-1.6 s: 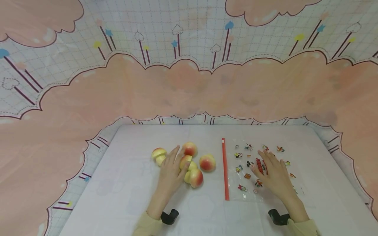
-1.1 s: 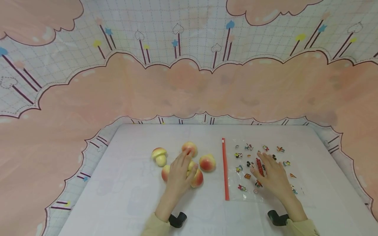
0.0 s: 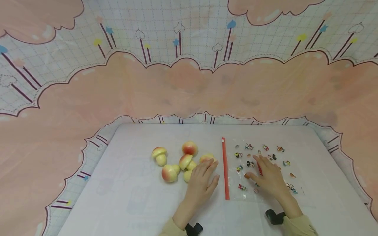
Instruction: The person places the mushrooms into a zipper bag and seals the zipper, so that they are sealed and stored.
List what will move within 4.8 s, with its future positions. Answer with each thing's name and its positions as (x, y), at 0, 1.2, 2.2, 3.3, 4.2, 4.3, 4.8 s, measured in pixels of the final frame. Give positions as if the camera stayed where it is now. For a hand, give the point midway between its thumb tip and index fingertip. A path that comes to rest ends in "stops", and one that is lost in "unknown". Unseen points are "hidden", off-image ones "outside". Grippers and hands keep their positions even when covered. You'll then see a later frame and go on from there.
left hand: (214, 169) (224, 175) (219, 179) stops

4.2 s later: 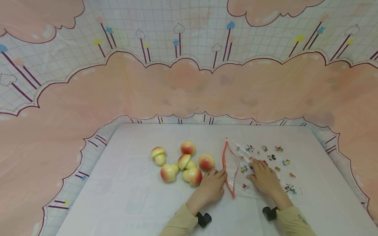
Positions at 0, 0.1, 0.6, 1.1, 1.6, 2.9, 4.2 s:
right hand: (244, 169) (244, 169) (245, 170) (249, 168) (249, 171) (240, 165) (256, 156)

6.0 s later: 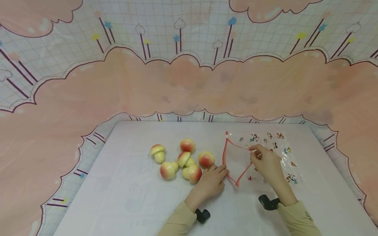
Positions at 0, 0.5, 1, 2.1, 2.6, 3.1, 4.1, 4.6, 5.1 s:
yellow mushroom with red cap: (192, 174) (192, 174) (192, 174) (194, 174) (194, 173) (193, 174) (196, 171) (199, 165) (205, 161)
left hand: (221, 176) (224, 173) (219, 172) (196, 168) (195, 172) (195, 173) (196, 170) (199, 164) (204, 161)

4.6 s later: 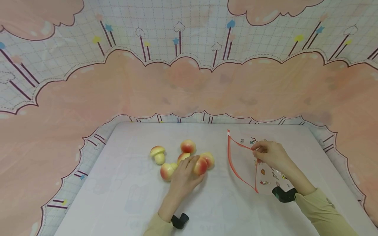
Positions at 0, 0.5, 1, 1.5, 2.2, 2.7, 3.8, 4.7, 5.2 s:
yellow mushroom with red cap: (199, 166) (204, 162) (211, 159) (217, 156) (229, 154) (235, 155) (242, 164) (256, 161) (256, 161)
left hand: (198, 165) (203, 162) (209, 158) (216, 155) (228, 153) (234, 153) (238, 155) (230, 158) (217, 157)
right hand: (248, 152) (248, 151) (247, 152) (247, 152) (247, 151) (247, 150) (248, 147) (251, 144) (255, 141)

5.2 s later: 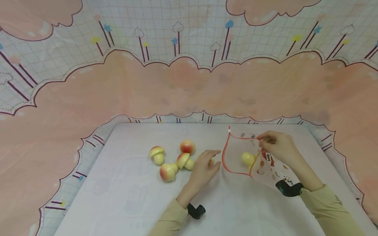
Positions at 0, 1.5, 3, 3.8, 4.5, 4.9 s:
yellow mushroom with red cap: (209, 161) (207, 160) (208, 161) (208, 158) (211, 156) (213, 155)
left hand: (216, 157) (205, 156) (207, 159) (207, 157) (209, 154) (211, 153)

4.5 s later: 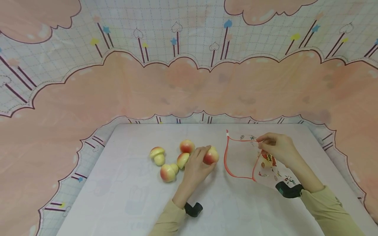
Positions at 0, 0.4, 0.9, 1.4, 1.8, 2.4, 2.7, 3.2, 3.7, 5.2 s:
yellow mushroom with red cap: (211, 156) (213, 154) (220, 155) (226, 156) (235, 159) (241, 158) (243, 159) (244, 158) (246, 160) (250, 157)
left hand: (209, 154) (212, 153) (219, 155) (225, 156) (233, 160) (239, 158) (241, 159) (241, 159) (243, 160) (229, 159)

